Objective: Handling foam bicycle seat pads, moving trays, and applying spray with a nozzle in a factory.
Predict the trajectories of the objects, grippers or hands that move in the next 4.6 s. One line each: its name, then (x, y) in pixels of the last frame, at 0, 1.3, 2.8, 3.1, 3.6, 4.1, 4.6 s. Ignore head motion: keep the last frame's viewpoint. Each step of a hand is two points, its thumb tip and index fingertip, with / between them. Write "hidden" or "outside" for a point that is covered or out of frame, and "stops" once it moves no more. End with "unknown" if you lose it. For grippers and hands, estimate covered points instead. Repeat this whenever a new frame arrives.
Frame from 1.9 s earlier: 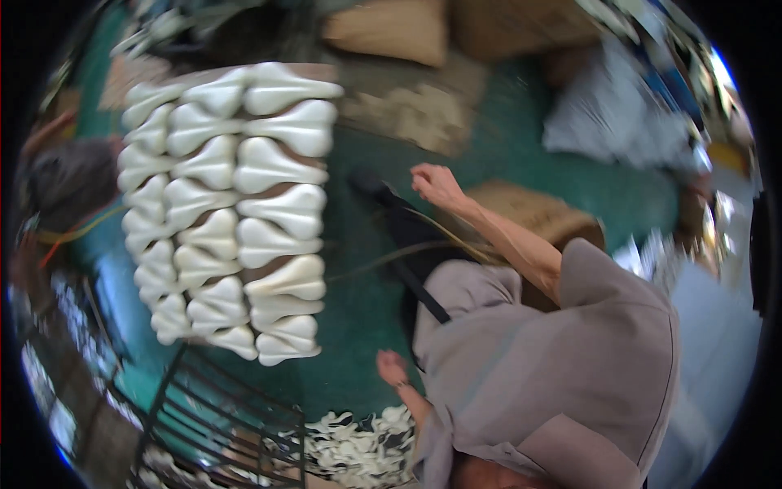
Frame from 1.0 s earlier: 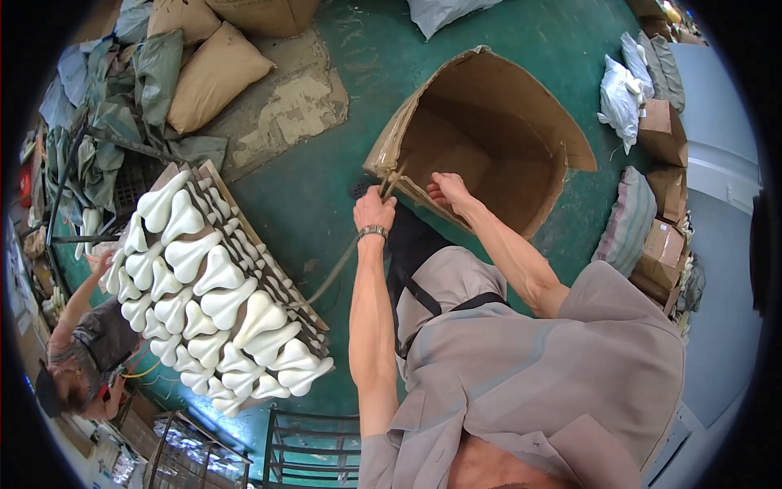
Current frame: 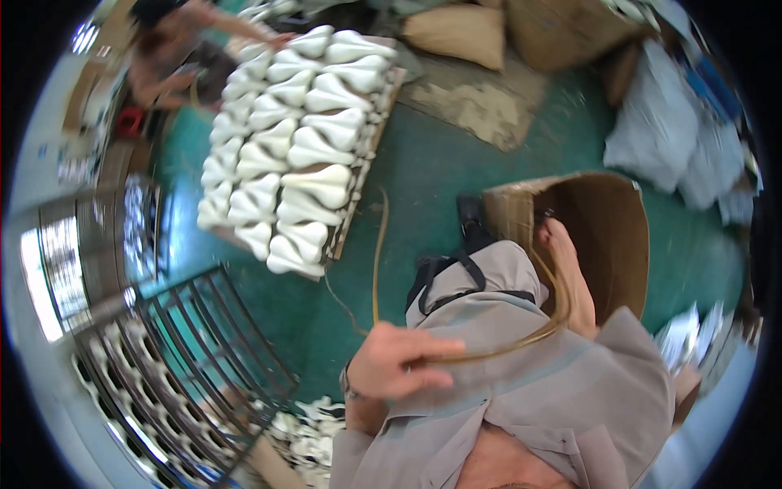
metal spray gun with green nozzle: (545, 220) (358, 196) (222, 193) (161, 290) (266, 352) (291, 362) (285, 354)
pair of yellow hoses: (470, 356) (440, 283) (342, 192) (359, 262) (373, 336) (378, 338) (370, 346)
left hand: (449, 380)/(463, 340) (348, 258)/(328, 246) (392, 238)/(394, 190) (399, 271)/(396, 256) (389, 333)/(393, 339) (399, 334)/(405, 341) (391, 351)/(396, 358)
right hand: (549, 229)/(553, 234) (382, 187)/(349, 183) (261, 229)/(232, 210) (210, 314)/(177, 275) (294, 362)/(246, 346) (309, 362)/(268, 355) (303, 355)/(266, 352)

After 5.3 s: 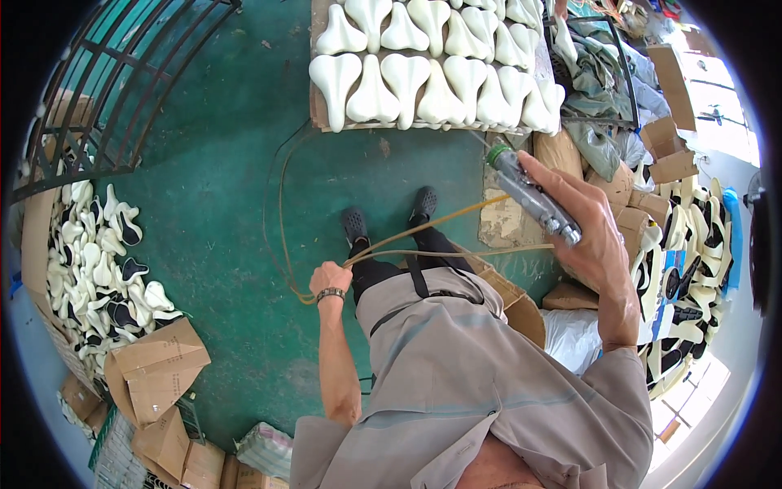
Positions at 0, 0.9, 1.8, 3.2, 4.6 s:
metal spray gun with green nozzle: (533, 193) (601, 207) (619, 200) (643, 192) (656, 198)
pair of yellow hoses: (379, 248) (457, 238) (496, 225) (556, 223) (571, 209)
left hand: (349, 264)/(335, 272) (405, 262)/(390, 269) (436, 246)/(422, 252) (501, 246)/(488, 250) (514, 233)/(502, 237)
right hand: (545, 226)/(520, 164) (602, 223)/(596, 178) (623, 220)/(617, 179) (648, 202)/(640, 175) (658, 200)/(652, 175)

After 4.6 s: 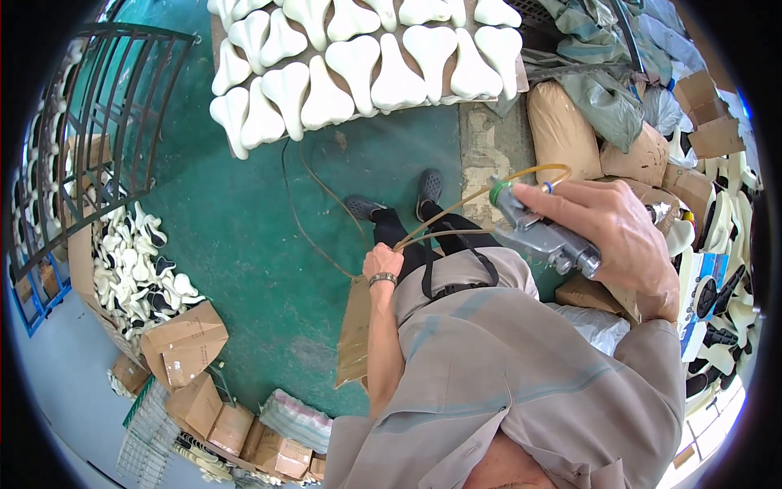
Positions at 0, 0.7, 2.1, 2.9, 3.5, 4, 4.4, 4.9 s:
metal spray gun with green nozzle: (544, 230) (566, 254) (648, 210) (665, 225) (679, 206) (680, 196) (682, 231) (634, 270)
pair of yellow hoses: (418, 232) (422, 241) (509, 219) (524, 211) (541, 209) (546, 202) (542, 212) (482, 234)
left hand: (400, 247)/(388, 251) (399, 247)/(385, 251) (453, 234)/(440, 237) (464, 227)/(448, 231) (470, 224)/(455, 226) (474, 220)/(457, 223) (473, 226)/(458, 226) (436, 232)/(419, 232)
right hand: (564, 231)/(526, 171) (588, 275)/(567, 208) (652, 228)/(646, 177) (668, 245)/(664, 193) (681, 229)/(679, 180) (683, 213)/(682, 164) (682, 245)/(686, 203) (633, 287)/(643, 245)

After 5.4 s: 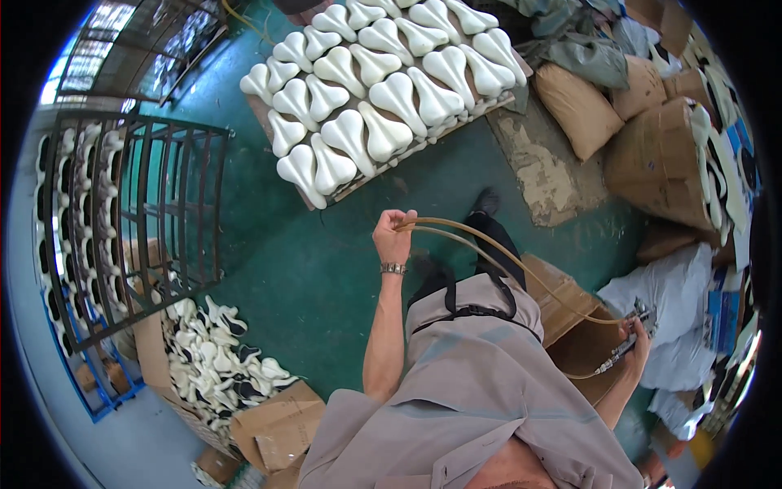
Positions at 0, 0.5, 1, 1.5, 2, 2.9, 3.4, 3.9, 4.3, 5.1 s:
metal spray gun with green nozzle: (633, 330) (511, 379) hidden hidden hidden hidden hidden hidden hidden hidden
pair of yellow hoses: (446, 226) (443, 261) (479, 278) (503, 269) (485, 220) hidden hidden (463, 170) (463, 170) hidden
left hand: (415, 213)/(405, 216) (441, 234)/(432, 227) (509, 286)/(521, 275) (455, 236)/(454, 216) (423, 213)/(417, 214) (407, 243)/(404, 245) (419, 226)/(417, 226) (410, 240)/(409, 238) (445, 185)/(443, 189) (408, 153)/(418, 156)
right hand: (636, 319)/(633, 314) (514, 376)/(512, 373) (559, 328)/(545, 334) (575, 326)/(575, 328) (567, 241)/(571, 252) (549, 208)/(554, 219) (502, 110)/(502, 116) (533, 161)/(535, 166) (542, 108)/(544, 114) (510, 53)/(516, 69)

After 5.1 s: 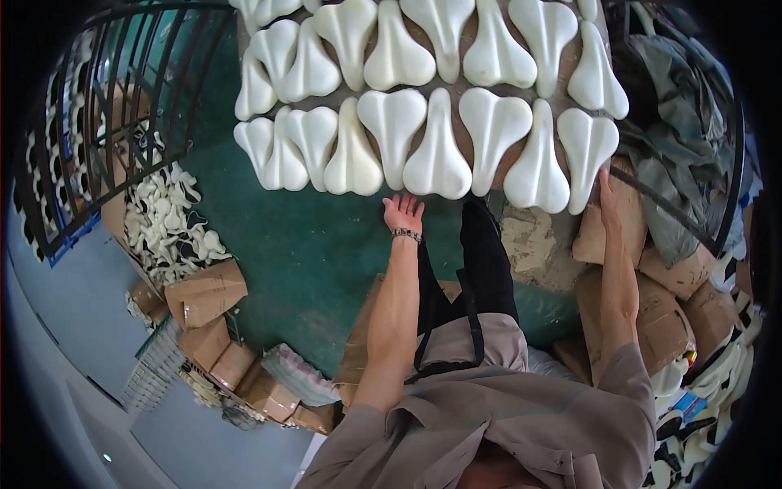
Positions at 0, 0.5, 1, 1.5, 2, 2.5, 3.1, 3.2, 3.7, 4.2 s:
wooden tray of white foam seat pads: (422, 73) (413, 58) (399, 53) (359, 64) (223, 95) (182, 76) (173, 94) (173, 94) (199, 74) (213, 63)
left hand: (381, 197)/(397, 193) (382, 186)/(390, 176) (379, 185)/(388, 175) (353, 199)/(366, 191) (231, 232)/(239, 225) (186, 190)/(192, 180) (180, 179)/(183, 170) (176, 175)/(179, 167) (166, 180)/(172, 168) (158, 165)/(165, 156)
right hand: (602, 168)/(594, 178) (609, 176)/(601, 184) (621, 188)/(614, 193) (641, 275)/(624, 267) (583, 229)/(571, 230) (424, 145)/(427, 170) (366, 160)/(375, 160) (368, 158)/(373, 159) (319, 131)/(331, 143) (268, 147)/(277, 156)

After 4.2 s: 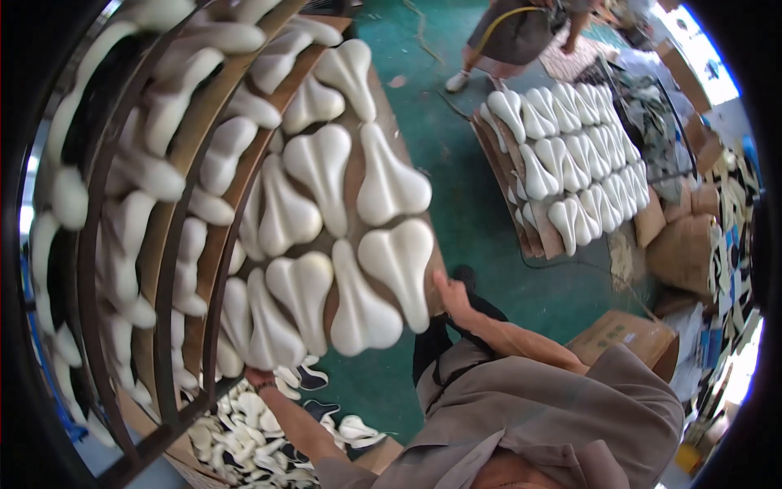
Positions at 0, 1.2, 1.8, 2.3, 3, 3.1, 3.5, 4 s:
pair of yellow hoses: (629, 291) (629, 291) (629, 291) (629, 291) (629, 291) (629, 291) (629, 291) (661, 354)
wooden tray of white foam seat pads: (324, 214) (315, 115) (313, 134) (313, 134) hidden hidden hidden hidden
large open cardboard box: (629, 342) (629, 342) (629, 342) (629, 342) (629, 342) (629, 342) (675, 379) (649, 396)
left hand: (243, 361)/(248, 351) (263, 272)/(267, 267) (258, 242)/(266, 235) (401, 286)/(407, 283) (549, 321)/(542, 321) (580, 318)/(571, 316) (654, 296)/(649, 290) (658, 368)/(660, 350)
right hand: (433, 273)/(431, 288) (364, 77)/(361, 100) (456, 201)/(459, 225) (566, 329)/(560, 331) (657, 370)/(663, 373) (659, 379)/(663, 383) (642, 392)/(640, 396) (617, 405)/(612, 411)

